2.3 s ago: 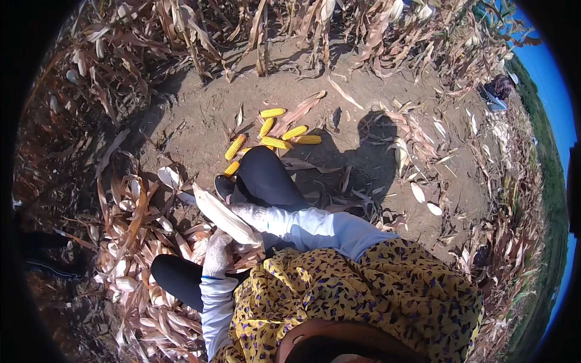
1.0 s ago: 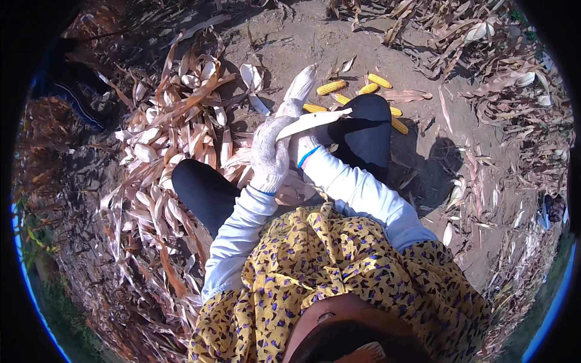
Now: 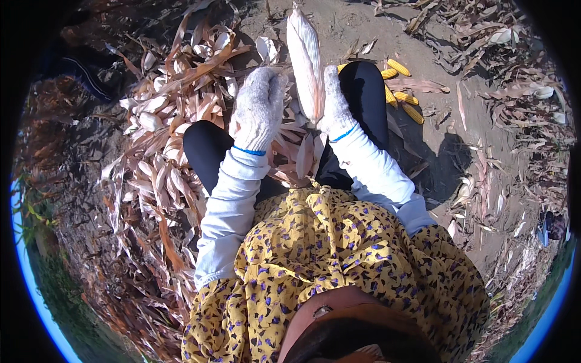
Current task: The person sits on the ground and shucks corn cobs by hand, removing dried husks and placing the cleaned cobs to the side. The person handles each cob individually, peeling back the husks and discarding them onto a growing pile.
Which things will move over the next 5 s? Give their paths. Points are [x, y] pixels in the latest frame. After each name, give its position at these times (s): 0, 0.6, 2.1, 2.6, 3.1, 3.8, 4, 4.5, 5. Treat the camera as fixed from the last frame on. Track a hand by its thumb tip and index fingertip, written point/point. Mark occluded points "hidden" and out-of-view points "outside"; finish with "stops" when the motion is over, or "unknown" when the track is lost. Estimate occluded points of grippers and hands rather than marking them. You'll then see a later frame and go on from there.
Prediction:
corn cob in pale husk: [306, 64] [287, 77] [297, 96] [292, 89] [297, 85] [292, 65] [298, 73] [294, 80] [285, 96]
bunch of pale husk leaves: hidden hidden hidden hidden [233, 82] [204, 93] [201, 95] [230, 68] [237, 65]
left hand: [278, 80]/[273, 73] [247, 94]/[251, 96] [292, 106]/[285, 88] [283, 98]/[277, 85] [218, 92]/[220, 80] [246, 94]/[259, 93] [230, 92]/[249, 97] [265, 91]/[265, 92] [273, 94]/[270, 95]
right hand: [331, 67]/[293, 73] [306, 73]/[273, 86] [311, 64]/[306, 56] [310, 64]/[295, 67] [305, 76]/[287, 77] [288, 74]/[274, 80] [295, 73]/[274, 73] [304, 76]/[285, 75] [293, 79]/[270, 83]

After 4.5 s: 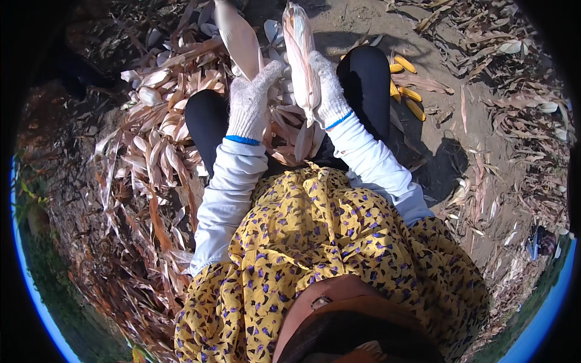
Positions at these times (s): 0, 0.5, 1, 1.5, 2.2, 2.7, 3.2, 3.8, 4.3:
corn cob in pale husk: [301, 59] [291, 74] [297, 76] [300, 90] [288, 91] [291, 89] [290, 84] [291, 86] [298, 62]
bunch of pale husk leaves: [239, 41] [245, 39] [249, 43] [269, 42] [255, 46] [249, 48] [251, 49] [257, 51] [213, 50]
left hand: [272, 66]/[271, 68] [279, 70]/[276, 72] [282, 71]/[280, 72] [295, 85]/[292, 74] [284, 79]/[278, 77] [280, 76]/[272, 74] [280, 77]/[271, 74] [280, 79]/[271, 76] [251, 67]/[249, 63]
right hand: [313, 55]/[293, 54] [302, 58]/[277, 60] [298, 69]/[286, 61] [295, 84]/[285, 80] [293, 77]/[285, 76] [288, 82]/[285, 73] [298, 76]/[295, 61] [303, 67]/[300, 59] [299, 64]/[297, 52]

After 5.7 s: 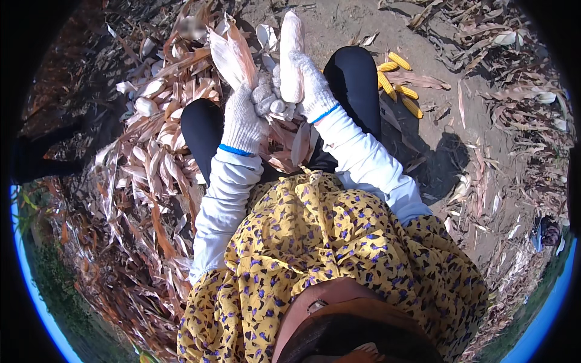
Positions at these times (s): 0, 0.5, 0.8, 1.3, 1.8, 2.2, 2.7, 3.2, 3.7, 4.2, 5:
corn cob in pale husk: [291, 56] [282, 72] [277, 75] [301, 79] [298, 86] [288, 111] [291, 124] [290, 126] [288, 120] [285, 116] [282, 94]
bunch of pale husk leaves: [233, 58] [231, 55] [229, 57] [222, 57] [272, 54] [252, 71] [253, 84] [252, 82] [253, 82] [255, 78] [239, 74]
left hand: [252, 77]/[259, 84] [272, 81]/[263, 77] [269, 78]/[261, 76] [267, 75]/[269, 84] [294, 94]/[277, 76] [282, 101]/[273, 92] [285, 118]/[278, 113] [280, 118]/[273, 109] [279, 112]/[267, 102] [276, 113]/[264, 101] [259, 101]/[250, 93]
right hand: [294, 56]/[279, 63] [287, 66]/[280, 54] [283, 71]/[275, 55] [309, 59]/[279, 61] [315, 57]/[286, 62] [296, 74]/[279, 79] [292, 96]/[280, 100] [297, 96]/[282, 98] [296, 96]/[288, 93] [290, 91]/[292, 80] [281, 92]/[275, 87]

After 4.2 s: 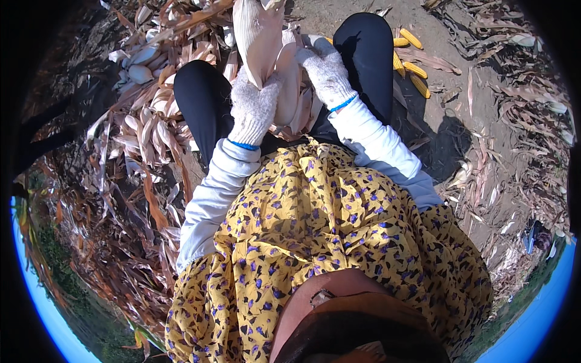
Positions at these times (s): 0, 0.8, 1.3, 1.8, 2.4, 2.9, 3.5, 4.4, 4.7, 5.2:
corn cob in pale husk: [289, 80] [287, 56] [338, 26] [337, 24] [300, 53] [286, 41] [281, 55] [304, 65] [293, 81] [301, 81]
bunch of pale husk leaves: [258, 38] [241, 33] [205, 63] [234, 19] [282, 23] [238, 22] [231, 35] [270, 29] [280, 31] outside
left hand: [279, 76]/[267, 63] [261, 62]/[251, 53] [249, 74]/[250, 63] [269, 42]/[265, 32] [282, 51]/[284, 58] [268, 59]/[263, 56] [268, 61]/[264, 57] [279, 62]/[277, 65] [290, 58]/[284, 62] [287, 13]/[274, 12]
right hand: [295, 54]/[299, 43] [286, 54]/[279, 50] [301, 38]/[325, 19] [317, 22]/[333, 15] [292, 27]/[291, 30] [302, 28]/[284, 30] [299, 34]/[278, 45] [317, 51]/[293, 46] [309, 83]/[300, 69] [310, 77]/[299, 72]

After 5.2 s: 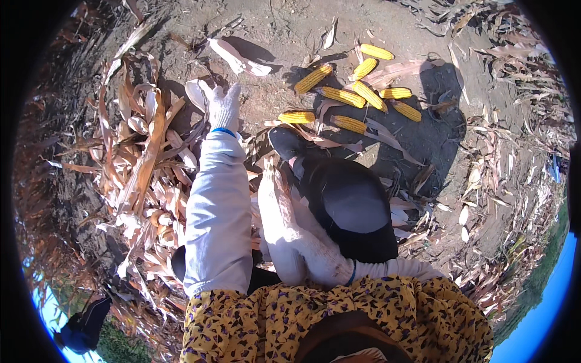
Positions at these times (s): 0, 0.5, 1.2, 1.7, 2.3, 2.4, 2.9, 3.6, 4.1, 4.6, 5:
corn cob in pale husk: [280, 222] [258, 181] [249, 186] [260, 187] [266, 194] [266, 192] [285, 144] [261, 137] [275, 136] [278, 137] [284, 140]
left hand: [238, 86]/[225, 86] [224, 164]/[234, 152] [214, 174]/[223, 162] [216, 164]/[227, 158] [232, 163]/[231, 159] [234, 163]/[232, 159] [263, 216]/[264, 217] [265, 174]/[257, 162] [229, 173]/[228, 170] [276, 170]/[251, 151] [292, 177]/[280, 161]
right hand: [286, 224]/[275, 201] [256, 196]/[251, 169] [246, 203]/[247, 172] [250, 183]/[247, 166] [256, 165]/[245, 159] [254, 165]/[245, 158] [304, 100]/[284, 113] [257, 150]/[253, 138] [263, 139]/[263, 129] [264, 148]/[262, 135] [269, 138]/[270, 139]

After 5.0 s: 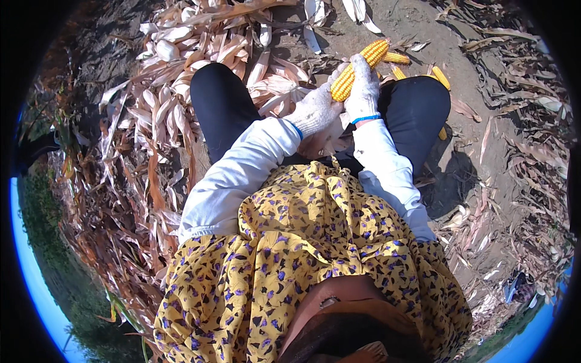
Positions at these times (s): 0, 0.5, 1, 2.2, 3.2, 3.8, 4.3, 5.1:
corn cob in pale husk: [360, 70] [371, 78] hidden hidden [441, 99] stops
corn cob in pale husk: [265, 33] [265, 33] [265, 33] [265, 33] [270, 15] [291, 2] [317, 14] [327, 55]
left hand: [344, 101]/[340, 87] [333, 124]/[335, 102] [325, 107]/[325, 93] [293, 145]/[295, 129] [273, 51]/[264, 53] [286, 50]/[289, 55] [303, 51]/[313, 53] [299, 94]/[296, 90]
right hand: [354, 58]/[350, 62] [385, 61]/[377, 61] [408, 37]/[397, 31] [402, 21]/[393, 18] [350, 38]/[352, 22] [333, 48]/[334, 31] [326, 32]/[313, 31] [342, 49]/[326, 47]

